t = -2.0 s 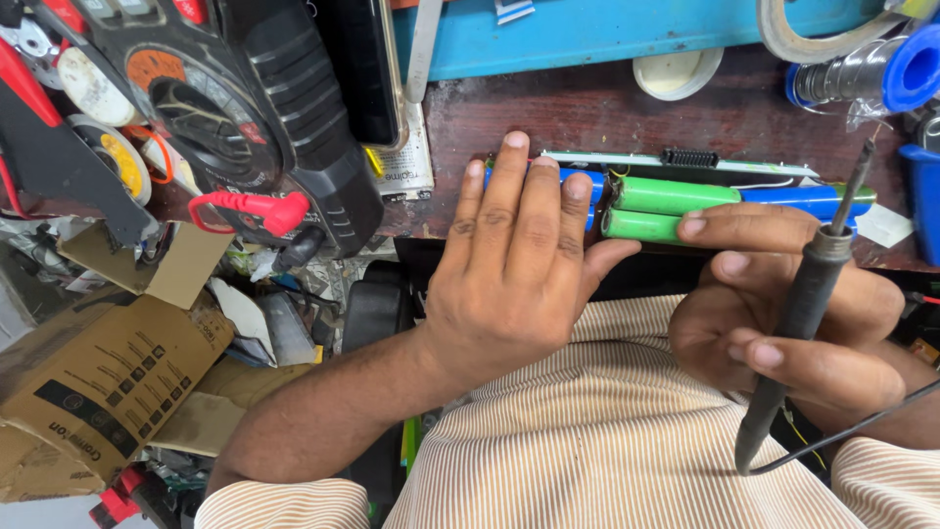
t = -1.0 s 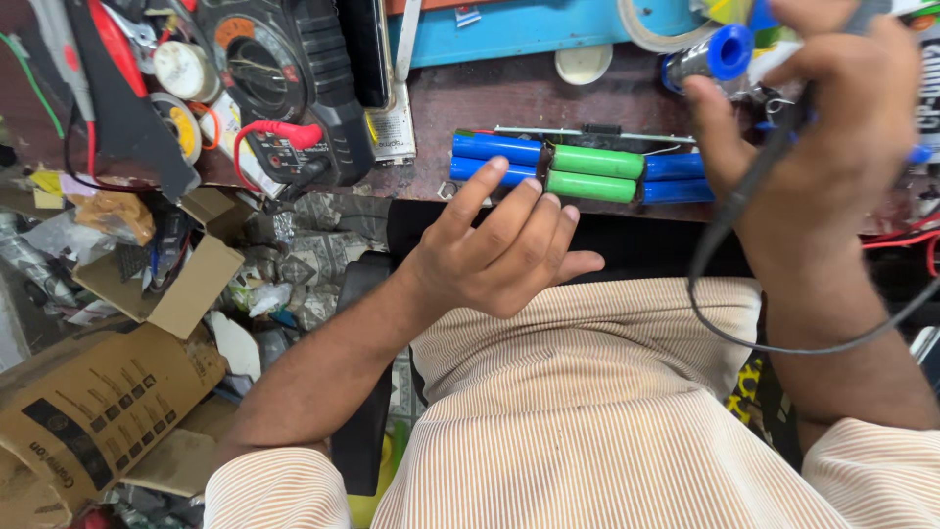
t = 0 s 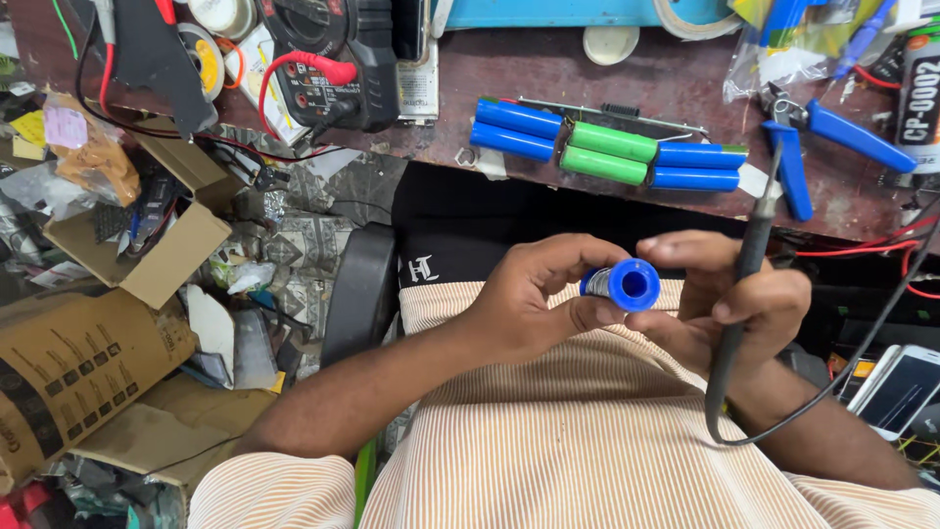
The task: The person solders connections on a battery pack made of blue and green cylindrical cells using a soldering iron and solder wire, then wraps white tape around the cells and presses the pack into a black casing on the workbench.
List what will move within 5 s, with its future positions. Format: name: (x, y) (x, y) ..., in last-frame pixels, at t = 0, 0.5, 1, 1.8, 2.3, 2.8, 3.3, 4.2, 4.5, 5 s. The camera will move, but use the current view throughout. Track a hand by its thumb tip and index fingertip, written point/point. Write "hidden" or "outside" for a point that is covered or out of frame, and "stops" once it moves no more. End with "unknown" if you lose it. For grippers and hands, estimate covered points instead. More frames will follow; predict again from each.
black soldering iron: (746, 272) (719, 254) (753, 195) hidden hidden hidden hidden hidden hidden hidden
blue spool of solder wire: (620, 284) (556, 314) (514, 299) (514, 305) (542, 300) (555, 292) (557, 298) (592, 88) (592, 68) (589, 76)
metal tweezers: (442, 12) (442, 12) (442, 12) (442, 12) (442, 12) (442, 12) outside outside outside outside
left hand: (614, 320)/(626, 278) (603, 305)/(584, 263) (613, 243)/(582, 244) (600, 271)/(568, 271) (599, 277)/(562, 281) (595, 263)/(577, 257) (590, 278)/(569, 271) (597, 55)/(575, 38) (601, 16)/(569, 9) (595, 20)/(563, 9)
right hand: (643, 316)/(728, 286) (618, 284)/(686, 275) (676, 236)/(754, 208) outside outside outside outside outside outside outside

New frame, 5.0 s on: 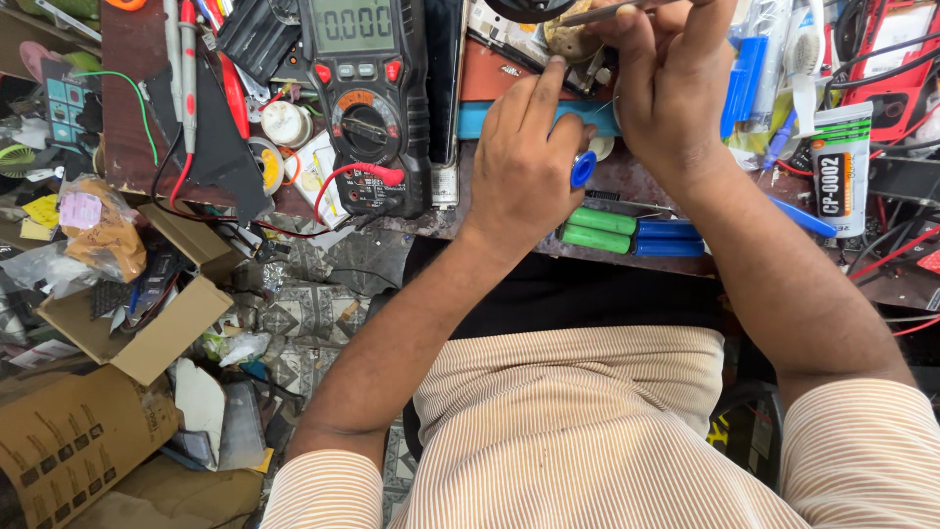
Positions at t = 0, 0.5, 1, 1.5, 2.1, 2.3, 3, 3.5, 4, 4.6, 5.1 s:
blue spool of solder wire: (579, 169) (580, 168) (520, 209) (529, 245) (548, 262) (547, 261) (550, 263) stops
metal tweezers: (624, 10) (595, 10) (773, 107) (700, 220) (634, 235) (607, 258) (575, 272) (637, 221) (640, 207) (600, 267) (602, 271)
left hand: (592, 138)/(566, 130) (594, 133)/(566, 135) (545, 178)/(522, 194) (548, 235)/(521, 245) (564, 257)/(537, 250) stops
right hand: (633, 12)/outside (659, 1)/outside (796, 142)/(812, 124) (651, 216)/(683, 204) (606, 228)/(633, 222) (580, 249)/(603, 252) (563, 262)/(569, 275) (628, 234)/(661, 229) (628, 211)/(660, 203) (592, 264)/(595, 263) (613, 286)/(616, 280)

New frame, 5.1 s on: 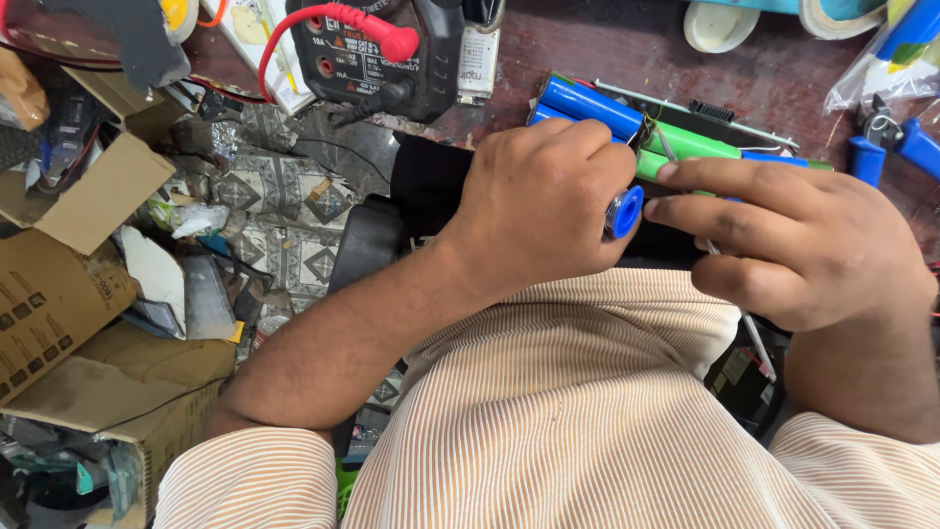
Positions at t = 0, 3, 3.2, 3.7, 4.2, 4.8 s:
black soldering iron: hidden hidden outside (938, 207) (879, 242) (827, 272)
blue spool of solder wire: (620, 212) (574, 208) (559, 195) (600, 195) (591, 195) (610, 206)
metal tweezers: (714, 253) outside outside hidden hidden hidden
left hand: (627, 195)/(596, 193) (648, 201)/(601, 198) (651, 208)/(594, 219) (691, 220)/(635, 229) (658, 194)/(651, 163) (631, 171)/(668, 139)
right hand: (694, 252)/(709, 252) outside outside (922, 208)/(938, 150) (806, 201)/(831, 179) (744, 210)/(789, 206)

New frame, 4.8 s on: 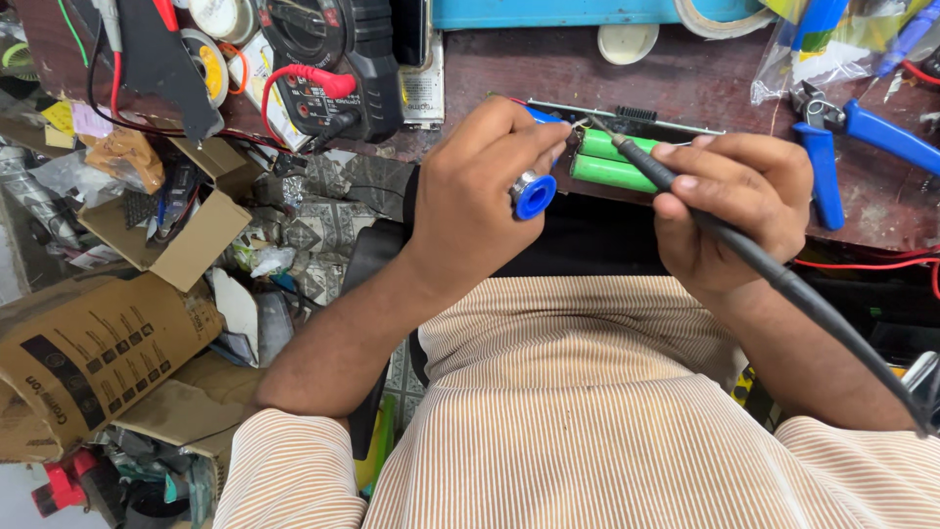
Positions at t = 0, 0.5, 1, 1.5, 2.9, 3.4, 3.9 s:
black soldering iron: (727, 235) (731, 217) (725, 200) (718, 219) (714, 225) stops
blue spool of solder wire: (529, 193) (522, 148) (533, 149) (539, 147) (537, 143) stops
left hand: (547, 162)/(562, 129) (565, 149)/(547, 109) (566, 147)/(548, 107) (568, 146)/(552, 110) (565, 144)/(550, 104) stops
right hand: (646, 186)/(684, 178) (647, 179)/(690, 166) (652, 185)/(691, 144) (629, 197)/(673, 159) (641, 199)/(678, 167) stops

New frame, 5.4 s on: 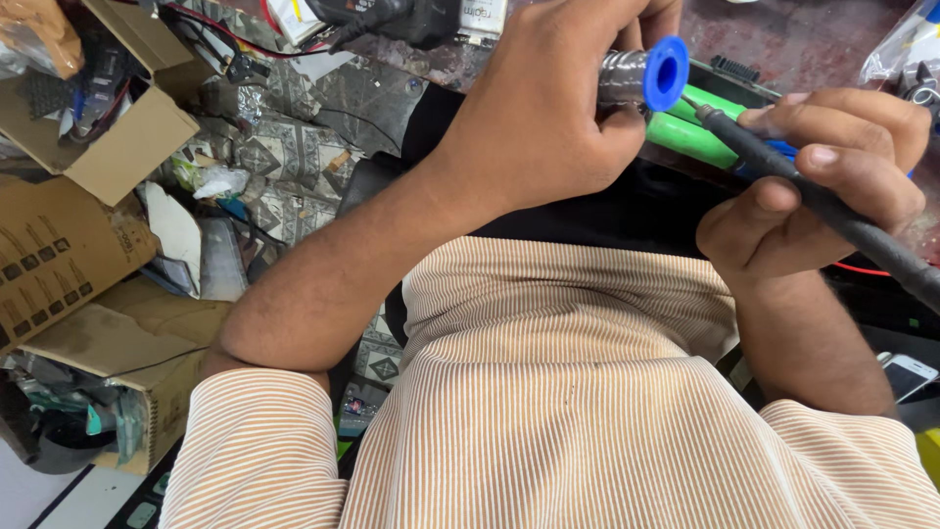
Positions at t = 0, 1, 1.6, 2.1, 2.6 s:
black soldering iron: (822, 198) (812, 203) (808, 181) (794, 198) (806, 194)
blue spool of solder wire: (634, 76) (649, 85) (646, 78) (655, 88) (648, 76)
left hand: (645, 97)/(656, 49) (638, 99)/(655, 58) (632, 102)/(643, 51) (634, 113)/(631, 72) (636, 101)/(629, 50)
right hand: (756, 196)/(819, 153) (742, 196)/(806, 149) (775, 205)/(838, 149) (744, 203)/(798, 156) (767, 210)/(824, 157)

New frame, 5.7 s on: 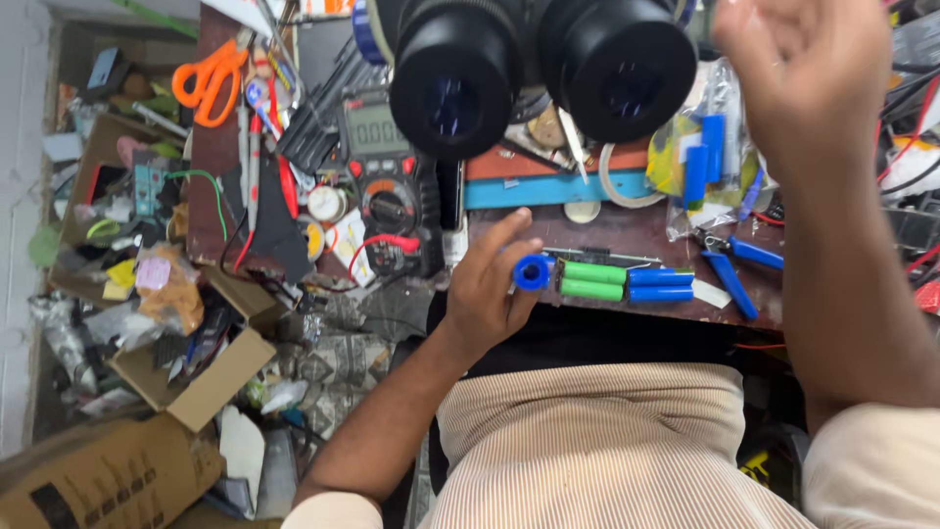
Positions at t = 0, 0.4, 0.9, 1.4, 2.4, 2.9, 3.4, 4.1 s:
blue spool of solder wire: (532, 273) (535, 196) (544, 169) hidden hidden hidden hidden hidden
blue and green battery pack: (593, 279) (593, 279) (593, 279) (613, 285) (598, 280) stops
left hand: (543, 269)/(533, 239) (540, 211)/(527, 175) (541, 168)/(530, 167) (535, 181)/(509, 194) (539, 288)/(533, 248) (547, 298)/(541, 256) (535, 290)/(538, 257) (586, 306)/(568, 269)
right hand: (722, 43)/outside (633, 328)/(646, 307) (642, 330)/(646, 336) (649, 311)/(657, 314) (596, 300)/(608, 272) (595, 302)/(609, 274) (641, 291)/(658, 269) (641, 312)/(661, 281)

